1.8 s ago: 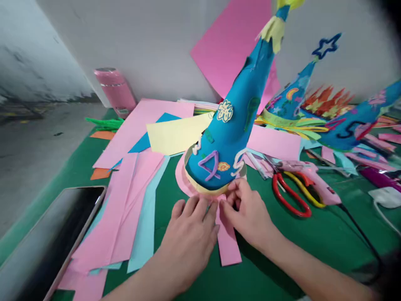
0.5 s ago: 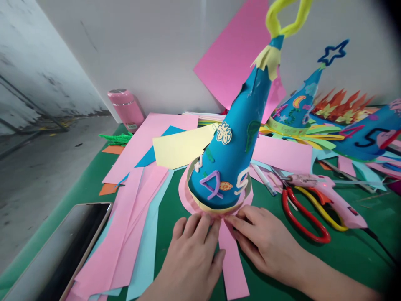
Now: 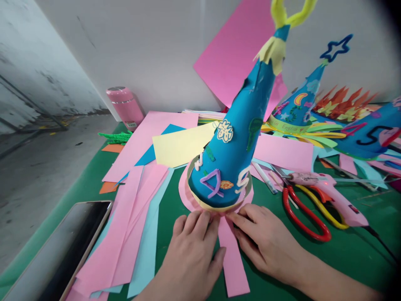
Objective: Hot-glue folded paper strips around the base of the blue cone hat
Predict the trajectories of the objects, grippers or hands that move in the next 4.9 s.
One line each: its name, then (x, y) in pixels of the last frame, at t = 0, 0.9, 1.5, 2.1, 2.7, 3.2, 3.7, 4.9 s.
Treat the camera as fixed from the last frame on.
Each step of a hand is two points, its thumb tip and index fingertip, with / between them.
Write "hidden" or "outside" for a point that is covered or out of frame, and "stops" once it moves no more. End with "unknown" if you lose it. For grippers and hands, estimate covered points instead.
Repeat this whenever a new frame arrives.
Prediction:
blue cone hat with yellow topper: (232, 145) (231, 145) (231, 145) (229, 144) (234, 156) (234, 169) (241, 165) (241, 165)
folded pink paper strip: (233, 259) (233, 257) (234, 257) (233, 256) outside stops
light blue paper strip: (148, 237) (148, 237) (148, 237) (148, 237) (148, 237) (148, 237) (148, 237) (155, 222)
left hand: (223, 245)/(222, 219) (222, 243)/(223, 220) (222, 242)/(223, 220) (223, 243)/(223, 222) (200, 242)/(204, 232) (170, 266)/(175, 246) (129, 236)/(125, 224) (143, 274)/(143, 283)
right hand: (238, 232)/(224, 217) (237, 233)/(226, 220) (236, 234)/(223, 220) (243, 231)/(237, 220) (241, 182)/(243, 118) (227, 198)/(255, 122) (282, 226)/(317, 198) (237, 277)/(222, 269)

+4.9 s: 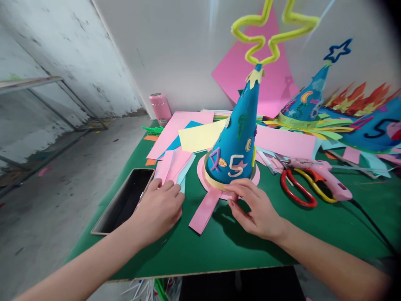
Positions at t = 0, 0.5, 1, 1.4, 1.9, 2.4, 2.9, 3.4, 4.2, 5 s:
folded pink paper strip: (204, 212) (204, 212) (204, 212) (204, 212) (204, 212) (213, 205) (201, 200) (196, 203) stops
light blue paper strip: (182, 181) (184, 202) (185, 187) (238, 155) (278, 186) (268, 194) (267, 200) (250, 195) (238, 213) (248, 186)
left hand: (178, 201)/(177, 208) (182, 195)/(184, 195) (181, 203)/(185, 204) (176, 174)/(184, 165) (200, 185)/(199, 172) (209, 229)/(215, 209) (204, 216)/(202, 220) (255, 191)/(252, 209) (241, 188)/(246, 196) (248, 192)/(252, 194)
right hand: (233, 204)/(224, 190) (190, 194)/(183, 184) (198, 208)/(188, 188) (225, 166)/(217, 171) (281, 170)/(274, 171) (270, 175)/(263, 175) (267, 179)/(258, 180) (270, 165)/(260, 157) (256, 218)/(238, 212) (270, 188)/(269, 193)

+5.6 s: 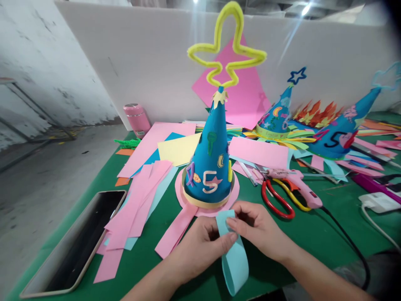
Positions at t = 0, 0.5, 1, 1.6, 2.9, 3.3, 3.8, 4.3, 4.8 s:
light blue paper strip: (233, 253) (234, 242) (227, 237) (223, 220) (228, 220) (226, 222) (227, 230) (224, 236) (224, 233)
left hand: (242, 234)/(231, 251) (234, 220)/(236, 233) (234, 220)/(235, 228) (236, 226)/(234, 226) (231, 228)/(231, 248) (229, 232)/(229, 255) (228, 248)/(235, 261) (227, 251)/(233, 264) (228, 253)/(237, 267)
right hand: (227, 219)/(235, 227) (231, 211)/(235, 224) (228, 211)/(235, 224) (226, 195)/(232, 206) (234, 194)/(245, 211) (228, 200)/(232, 213) (228, 212)/(231, 221) (223, 231)/(220, 227) (222, 212)/(226, 219)

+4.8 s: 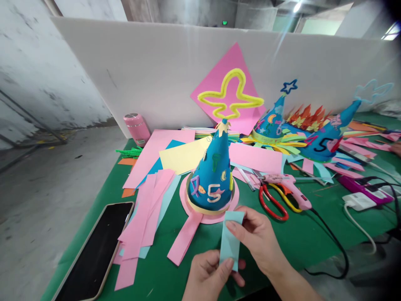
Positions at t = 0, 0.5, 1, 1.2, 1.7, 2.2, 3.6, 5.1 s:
light blue paper strip: (231, 240) (232, 236) (236, 236) (235, 235) (235, 231) (234, 233) (232, 266) (190, 264)
left hand: (235, 257)/(242, 268) (237, 258)/(235, 277) (232, 256)/(245, 272) (231, 257)/(239, 274) (240, 257)/(237, 269) (239, 263)/(235, 271) (231, 246)/(226, 261) (194, 240)/(202, 240)
right hand: (228, 223)/(232, 228) (231, 215)/(232, 217) (234, 215)/(235, 213) (235, 214)/(237, 213) (233, 210)/(236, 212) (234, 211)/(236, 214) (230, 232)/(233, 238) unknown

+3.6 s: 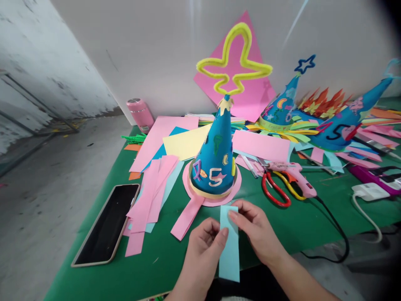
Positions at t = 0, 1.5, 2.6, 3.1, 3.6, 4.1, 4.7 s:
light blue paper strip: (229, 242) (192, 242) stops
pink hot glue gun: (294, 173) hidden (236, 214) (241, 214) stops
left hand: (230, 225)/(224, 238) (195, 219)/(202, 220) (196, 222)/(204, 221) stops

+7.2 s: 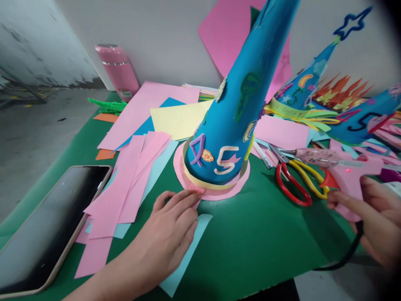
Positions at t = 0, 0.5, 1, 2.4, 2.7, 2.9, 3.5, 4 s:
folded pink paper strip: (195, 197) (195, 197) (195, 197) hidden hidden hidden (202, 203) (203, 202)
light blue paper strip: (187, 256) (187, 256) (219, 254) (221, 228) stops
pink hot glue gun: (343, 170) (315, 166) stops
left hand: (195, 222)/(203, 219) (194, 221)/(203, 223) (211, 240)/(207, 255) (199, 216)/(210, 201) (200, 218)/(212, 204) (200, 218)/(211, 204) (201, 218)/(215, 201) (204, 217)/(216, 200)
right hand: (342, 186)/(336, 176) (321, 174)/(321, 169) (285, 213)/(279, 198) (228, 200)/(235, 203) (228, 202)/(231, 207) (228, 202)/(232, 205) (227, 200)/(233, 198) (227, 200)/(232, 197)

